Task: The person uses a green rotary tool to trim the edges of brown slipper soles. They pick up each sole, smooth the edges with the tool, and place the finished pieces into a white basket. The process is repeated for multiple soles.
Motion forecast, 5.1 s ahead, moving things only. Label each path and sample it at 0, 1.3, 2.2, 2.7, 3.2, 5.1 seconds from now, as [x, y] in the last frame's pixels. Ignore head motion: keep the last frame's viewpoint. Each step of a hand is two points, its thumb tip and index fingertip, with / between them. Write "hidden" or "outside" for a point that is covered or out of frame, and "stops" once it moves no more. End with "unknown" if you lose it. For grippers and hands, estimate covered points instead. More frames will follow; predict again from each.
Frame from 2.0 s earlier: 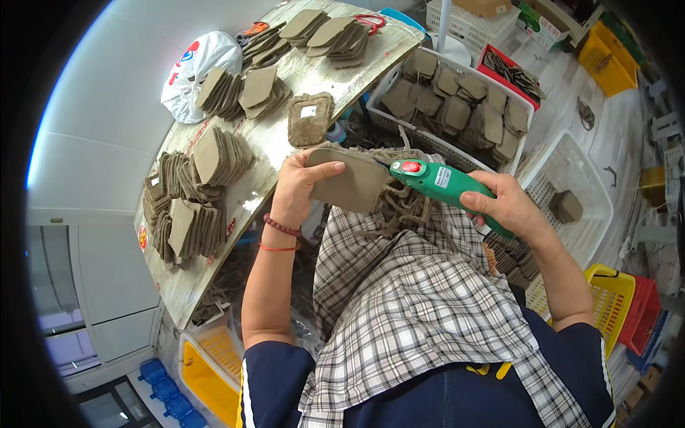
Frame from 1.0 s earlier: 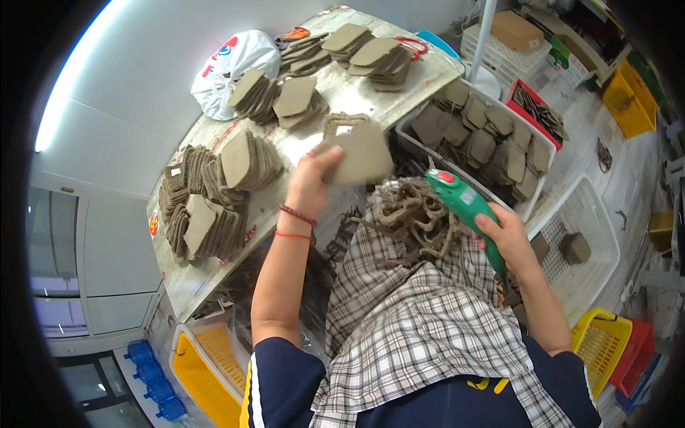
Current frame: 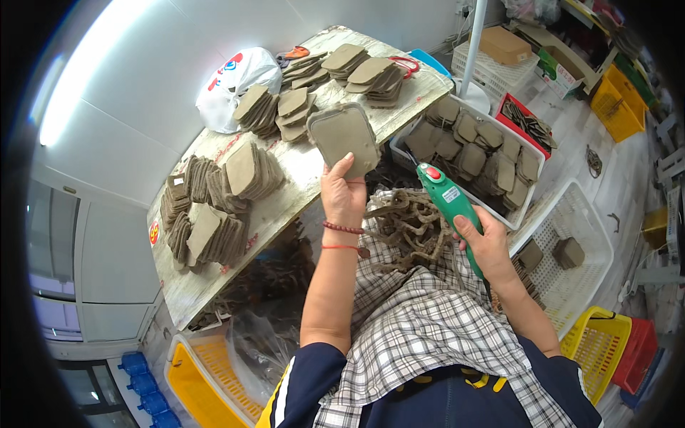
green rotary trimming tool: [452, 203] [486, 205] [468, 215] [461, 227] [444, 223] [359, 118]
brown slipper sole: [344, 140] [411, 183] [405, 217] [384, 218] [393, 233] [297, 100]
left hand: [347, 153]/[339, 140] [404, 191]/[400, 171] [392, 219]/[394, 198] [372, 204]/[369, 197] [389, 225]/[389, 208] [304, 122]/[298, 118]
right hand: [456, 218]/[454, 211] [495, 220]/[489, 215] [476, 227]/[473, 224] [471, 240]/[469, 236] [454, 238]/[452, 232] [304, 119]/[323, 93]

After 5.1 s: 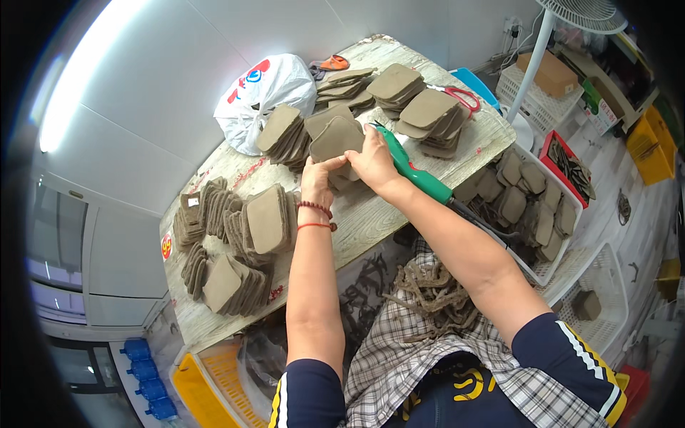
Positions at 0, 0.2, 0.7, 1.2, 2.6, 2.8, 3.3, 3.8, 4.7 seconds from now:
stack of trimmed brown soles: [336, 148] [339, 165] [342, 190] [345, 189] [344, 188] [335, 191] [608, 258] [566, 331] [556, 334]
left hand: [340, 159]/[334, 152] [347, 191]/[321, 163] [365, 215]/[301, 177] [363, 214]/[315, 169] [310, 185]/[312, 158] [296, 181]/[305, 165] [494, 242]/[481, 197] [497, 252]/[494, 241] [508, 253]/[497, 234]
right hand: [341, 156]/[365, 125] [341, 189]/[374, 122] [347, 230]/[371, 142] [350, 226]/[372, 136] [340, 219]/[349, 164] [332, 217]/[344, 172] [592, 264]/[599, 238] [562, 328]/[568, 337] [558, 330]/[564, 341]

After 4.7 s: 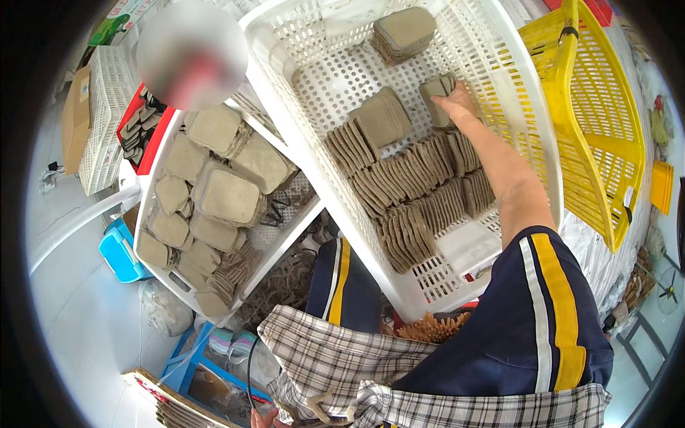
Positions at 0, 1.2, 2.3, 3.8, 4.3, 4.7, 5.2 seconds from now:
green rotary trimming tool: outside outside outside outside [213, 415] [232, 425] outside
stack of trimmed brown soles: [440, 98] [439, 98] [461, 91] hidden hidden hidden hidden
left hand: [271, 420]/[254, 412] [274, 412]/[263, 408] [266, 404]/[254, 401] outside outside outside outside
right hand: [435, 98]/[459, 83] [432, 106]/[436, 80] [413, 24]/[408, 34] outside [227, 415]/[206, 416] outside/[234, 422] outside

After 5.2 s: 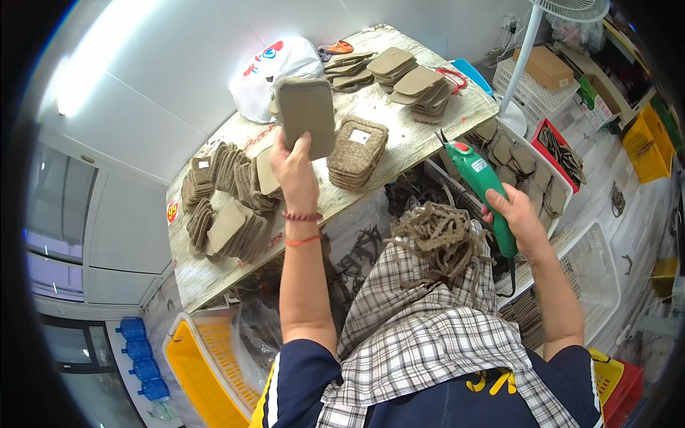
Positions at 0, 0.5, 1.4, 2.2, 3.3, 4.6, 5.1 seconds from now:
green rotary trimming tool: [483, 184] [480, 238] [485, 238] [504, 251] [481, 264] [483, 253] [462, 258]
brown slipper sole: [306, 117] [387, 167] [420, 187] [425, 221] [393, 251] [400, 257] [421, 283]
left hand: [307, 136]/[303, 121] [385, 173]/[376, 160] [424, 198]/[412, 179] [413, 223]/[416, 197] [386, 231]/[381, 221] [397, 236]/[395, 227] [419, 252]/[420, 244]
right hand: [486, 195]/[482, 197] [488, 258]/[483, 240] [495, 258]/[488, 239] [516, 270]/[512, 248] [495, 272]/[485, 268] [493, 268]/[490, 249] [478, 267]/[471, 252]

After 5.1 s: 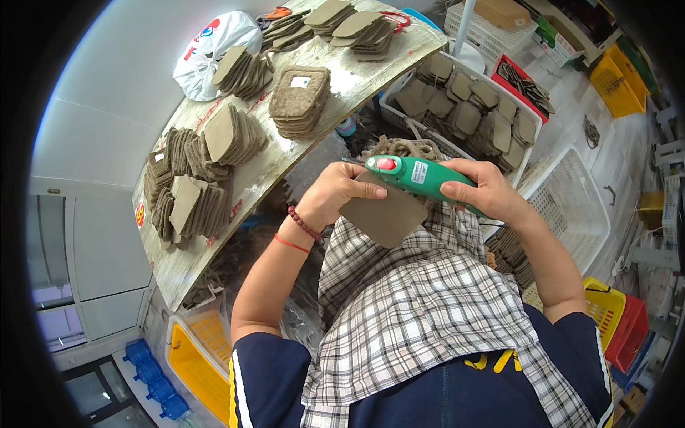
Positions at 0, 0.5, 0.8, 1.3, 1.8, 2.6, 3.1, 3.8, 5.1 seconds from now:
green rotary trimming tool: [425, 178] [442, 184] [444, 185] [468, 152] [479, 170] [455, 164] [443, 162] [460, 145] [465, 177]
brown slipper sole: [383, 211] [342, 156] [349, 157] [322, 153] [213, 137] stops
brown slipper sole: [300, 92] [300, 92] [300, 92] [300, 92] [300, 92] [235, 86] [333, 92] [384, 108] [370, 169]
left hand: [379, 183]/[380, 177] [322, 160]/[322, 147] [333, 159]/[327, 146] [292, 162]/[287, 146] [243, 121]/[214, 114] [246, 102]/[242, 88] [334, 105]/[325, 96] [389, 124]/[380, 113] [358, 163]/[352, 146]
right hand: [446, 185]/[436, 174] [457, 198]/[448, 189] [459, 200]/[450, 189] [478, 173]/[470, 164] [486, 184]/[482, 181] [464, 178]/[457, 170] [452, 180]/[448, 168] [467, 161]/[463, 150] [480, 188]/[470, 186]

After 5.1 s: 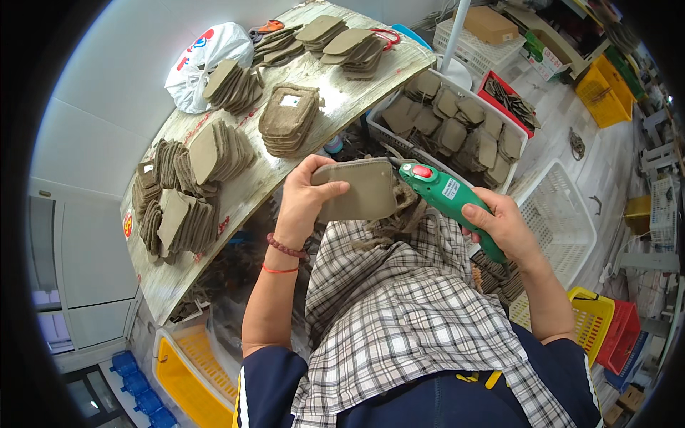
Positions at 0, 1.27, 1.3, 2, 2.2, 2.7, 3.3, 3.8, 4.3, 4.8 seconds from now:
green rotary trimming tool: [451, 197] [416, 199] [417, 200] [395, 196] [394, 190] [404, 196] [397, 192] [408, 204] [398, 188] [445, 173]
brown slipper sole: [356, 189] [328, 212] [320, 209] [331, 208] [334, 208] [328, 209] [334, 209] [301, 172] [321, 175] [198, 145]
left hand: [345, 184]/[339, 166] [319, 195]/[317, 188] [310, 191]/[308, 185] [326, 190]/[325, 182] [327, 188]/[326, 182] [321, 188]/[319, 183] [327, 190]/[324, 185] [276, 174]/[274, 169] [297, 177]/[294, 171] [195, 160]/[167, 161]
right hand: [465, 208]/[455, 205] [428, 212]/[423, 201] [429, 215]/[425, 203] [408, 214]/[407, 197] [406, 203]/[403, 192] [417, 210]/[416, 198] [410, 200]/[411, 199] [418, 217]/[414, 207] [407, 203]/[405, 192] [454, 184]/[446, 179]

